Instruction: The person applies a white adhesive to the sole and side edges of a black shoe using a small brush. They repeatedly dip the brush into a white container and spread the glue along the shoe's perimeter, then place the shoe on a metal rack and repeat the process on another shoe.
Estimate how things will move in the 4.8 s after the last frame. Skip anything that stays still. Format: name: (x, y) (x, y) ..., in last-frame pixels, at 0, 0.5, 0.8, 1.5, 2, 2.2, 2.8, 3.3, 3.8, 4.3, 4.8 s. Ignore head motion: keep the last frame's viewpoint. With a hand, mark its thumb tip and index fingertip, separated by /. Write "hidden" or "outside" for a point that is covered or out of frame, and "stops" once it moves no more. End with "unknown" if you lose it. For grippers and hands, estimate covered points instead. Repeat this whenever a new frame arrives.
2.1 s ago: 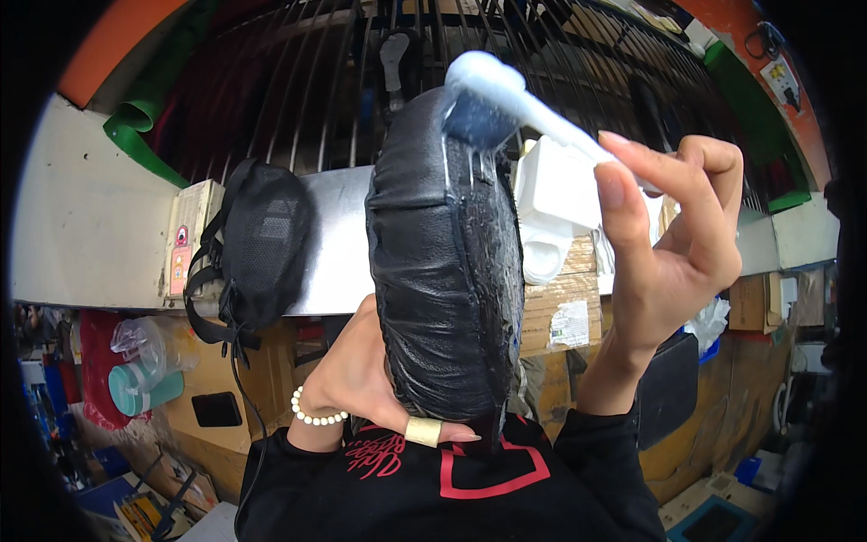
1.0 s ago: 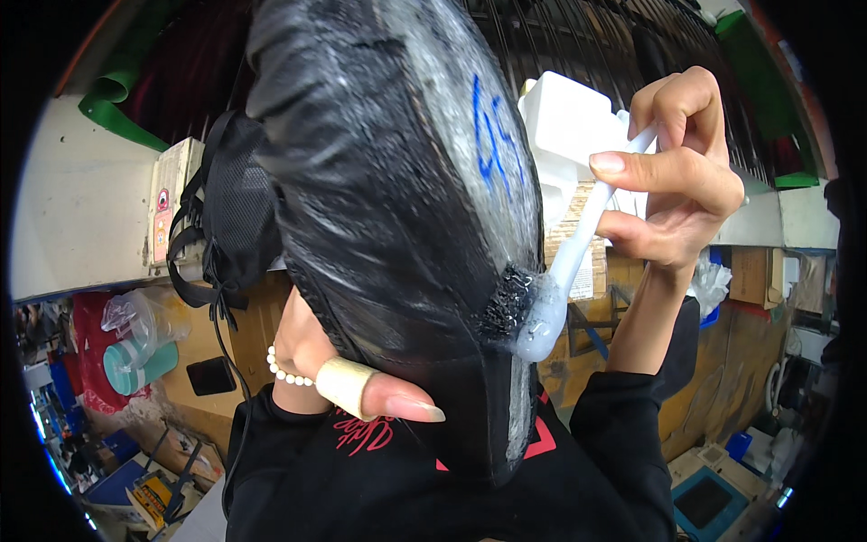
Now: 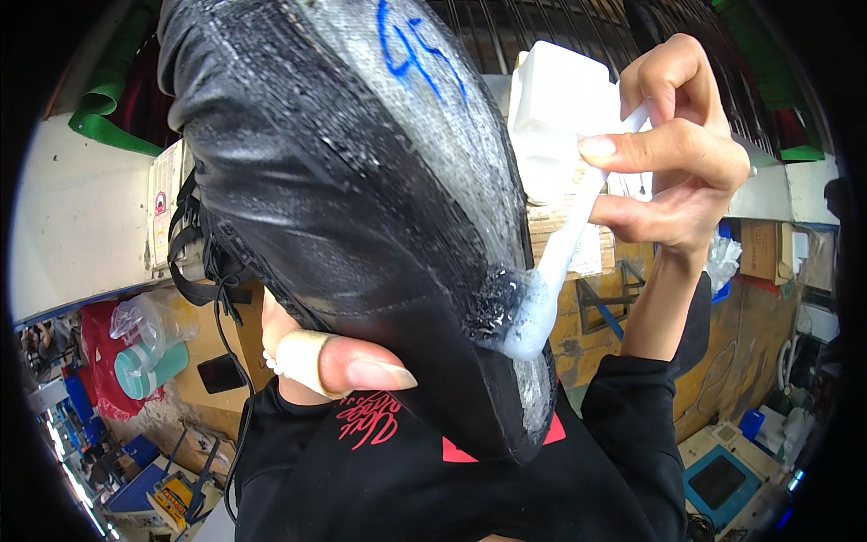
white glue brush: (569, 237) (587, 279) (579, 181) (556, 223) (481, 142) (536, 242) (489, 230) (448, 223) (444, 230) (463, 230) (586, 185)
black leather shoe: (373, 210) (320, 224) (232, 254) (319, 190) (323, 199) (321, 206) (386, 263) (399, 298) (412, 308) (438, 311) (260, 269)
left hand: (383, 386)/(375, 309) (217, 302)/(267, 155) (111, 231)/(224, 87) (184, 220)/(238, 124) (218, 262)/(269, 152) (185, 247)/(246, 143) (261, 178)/(332, 150) (397, 212)/(435, 197) (426, 208)/(518, 219) (409, 263)/(567, 270) (100, 364)/(129, 126)
right hand: (579, 230)/(597, 156) (580, 280)/(595, 214) (588, 189)/(603, 184) (551, 257)/(571, 175) (507, 154)/(530, 84) (533, 278)/(536, 170) (487, 277)/(471, 177) (448, 274)/(417, 183) (441, 242)/(423, 182) (469, 246)/(445, 197) (592, 192)/(614, 182)

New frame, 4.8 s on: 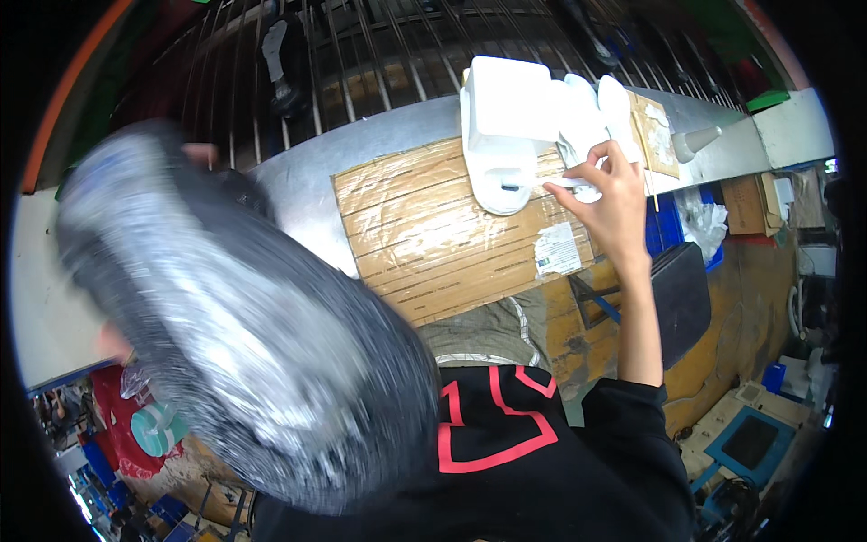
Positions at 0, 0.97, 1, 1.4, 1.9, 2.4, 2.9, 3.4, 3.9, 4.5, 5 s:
white glue brush: (549, 186) (529, 218) (511, 229) (423, 136) outside (480, 196) (498, 242) (415, 137) (450, 212) (465, 219) (483, 267)
black leather shoe: (251, 318) (267, 191) (267, 188) (275, 180) (312, 178) (276, 224) (274, 254) (296, 237) (288, 240) (287, 253) (294, 259)
left hand: (119, 417)/(116, 205) (283, 213)/(184, 221) (291, 220)/(181, 223) (352, 307)/(165, 211) (387, 311)/(230, 176) (335, 324)/(183, 171) (253, 323)/(144, 172) (236, 392)/(147, 214) (375, 366)/(234, 193) (348, 345)/(209, 203) (291, 298)/(175, 185)
right hand: (555, 191)/(575, 177) (533, 226)/(556, 181) (507, 250)/(538, 189) (439, 175)/(485, 92) (493, 12)/outside (464, 227)/(477, 120) (480, 271)/(482, 158) (424, 156)/(439, 97) (439, 227)/(439, 124) (459, 229)/(446, 132) (476, 304)/(470, 200)

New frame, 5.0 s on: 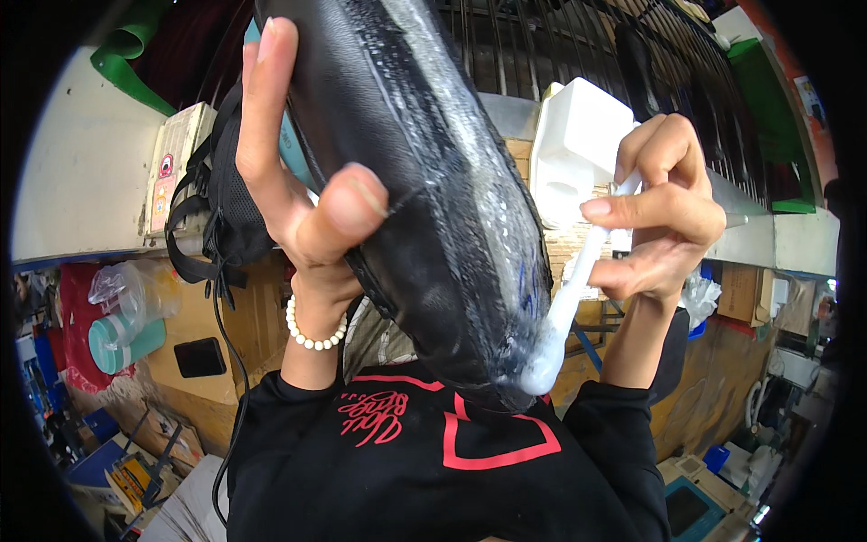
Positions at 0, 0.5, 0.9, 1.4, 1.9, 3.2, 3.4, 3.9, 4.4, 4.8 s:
white glue brush: (580, 271) (605, 217) (593, 229) (551, 246) (563, 145) (592, 251) (586, 251) (529, 223) (517, 235) (481, 223)
black leather shoe: (420, 196) (197, 205) (350, 196) (406, 183) (432, 202) (443, 210) (436, 220) (450, 247) (462, 280) (417, 289)
left hand: (401, 240)/(285, 56) (381, 204)/(326, 64) (377, 113)/(249, 48) (436, 141)/(303, 54) (437, 148)/(309, 49) (442, 154)/(342, 58) (447, 181)/(341, 67) (474, 268)/(463, 169) (454, 311)/(480, 232) (390, 310)/(431, 242)
right hand: (560, 303)/(587, 207) (610, 223)/(628, 223) (598, 232)/(599, 237) (525, 269)/(567, 206) (566, 184)/(590, 141) (560, 269)/(587, 190) (547, 266)/(574, 185) (490, 259)/(505, 159) (499, 251)/(496, 164) (494, 223)/(495, 181)

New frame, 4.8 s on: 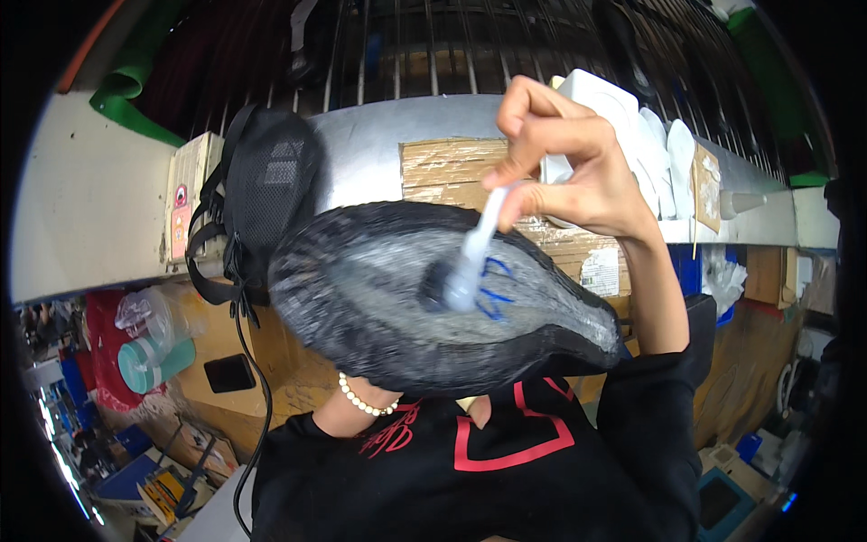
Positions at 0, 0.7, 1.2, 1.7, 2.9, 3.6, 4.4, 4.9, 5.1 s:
white glue brush: (484, 233) (512, 206) (706, 168) (724, 229) (731, 234) (714, 213) (603, 214) stops
black leather shoe: (433, 298) (422, 273) (341, 103) (456, 24) hidden (448, 12) stops
black leather shoe: (619, 41) (619, 41) (619, 41) (619, 41) (607, 44) (402, 185) (332, 241) (291, 222) (304, 255)
left hand: (403, 323)/(443, 252) (324, 340)/(406, 265) (323, 122)/(369, 90) (445, 21)/(473, 21) (614, 39)/(608, 42) (349, 154)/(453, 136) (221, 224)/(351, 98) (178, 253)/(248, 136) (190, 278)/(272, 134)
right hand: (497, 232)/(494, 190) (525, 216)/(521, 191) (710, 176)/(689, 157) (728, 238)/(717, 219) (729, 243)/(718, 226) (708, 233)/(684, 224) (606, 227)/(618, 220) (607, 225)/(622, 224) (606, 226)/(624, 223)

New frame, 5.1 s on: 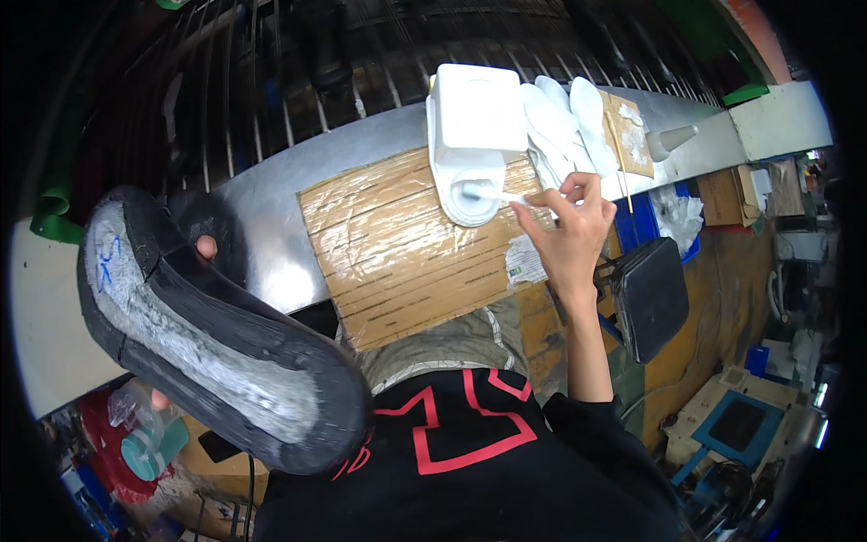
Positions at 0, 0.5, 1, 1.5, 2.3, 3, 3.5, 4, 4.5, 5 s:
white glue brush: (509, 198) (534, 209) (513, 227) (364, 229) (377, 122) (439, 243) (463, 288) (482, 326) (493, 274) (364, 227)
black leather shoe: (217, 339) (165, 386) (282, 265) (270, 261) (334, 252) (329, 255) (326, 291) (285, 297) (273, 289) (262, 322)
left hand: (142, 380)/(164, 242) (141, 356)/(148, 271) (280, 338)/(278, 240) (359, 401)/(317, 244) (417, 431)/(392, 306) (413, 439)/(364, 281) (388, 437)/(348, 285) (258, 450)/(269, 288) (167, 351)/(198, 231) (192, 409)/(255, 236)
right hand: (519, 212)/(536, 204) (541, 218)/(558, 218) (508, 239)/(526, 202) (366, 251)/(385, 181) (400, 152)/(432, 98) (423, 277)/(428, 163) (451, 308)/(440, 194) (476, 342)/(458, 278) (485, 293)/(471, 236) (411, 238)/(402, 168)

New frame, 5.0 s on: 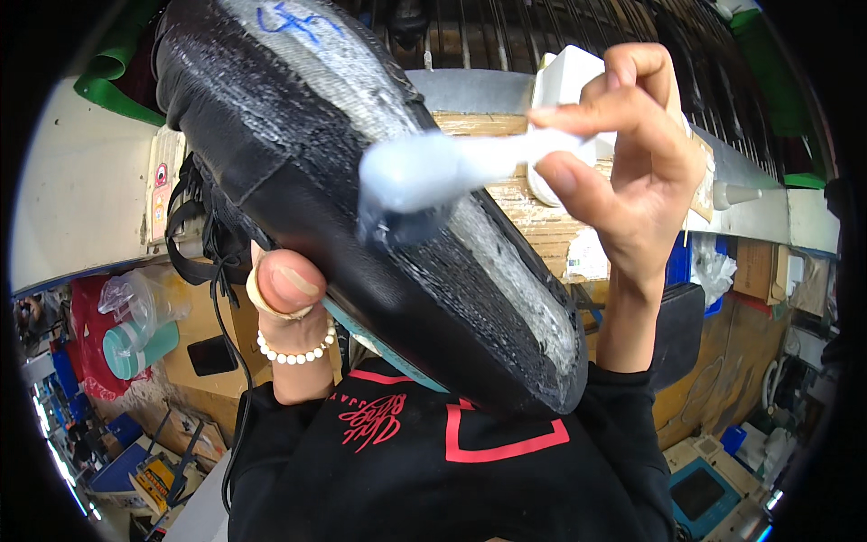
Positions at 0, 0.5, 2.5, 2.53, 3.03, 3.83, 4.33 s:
white glue brush: (494, 156) (566, 258) (501, 232) (505, 236) (497, 248) (462, 237) (452, 255)
black leather shoe: (368, 210) (366, 231) (405, 278) (405, 278) (414, 293) (405, 305) (410, 326)
left hand: (227, 299)/(361, 127) (195, 216)/(269, 126) (259, 197)/(367, 166) (262, 197)/(366, 168) (322, 190)/(410, 175) (420, 224)/(485, 258) (456, 254)/(513, 293)
right hand: (542, 183)/(551, 114) (566, 277)/(557, 202) (495, 240)/(498, 182) (497, 242)/(500, 182) (500, 266)/(475, 184) (477, 255)/(448, 175) (463, 260)/(432, 184)

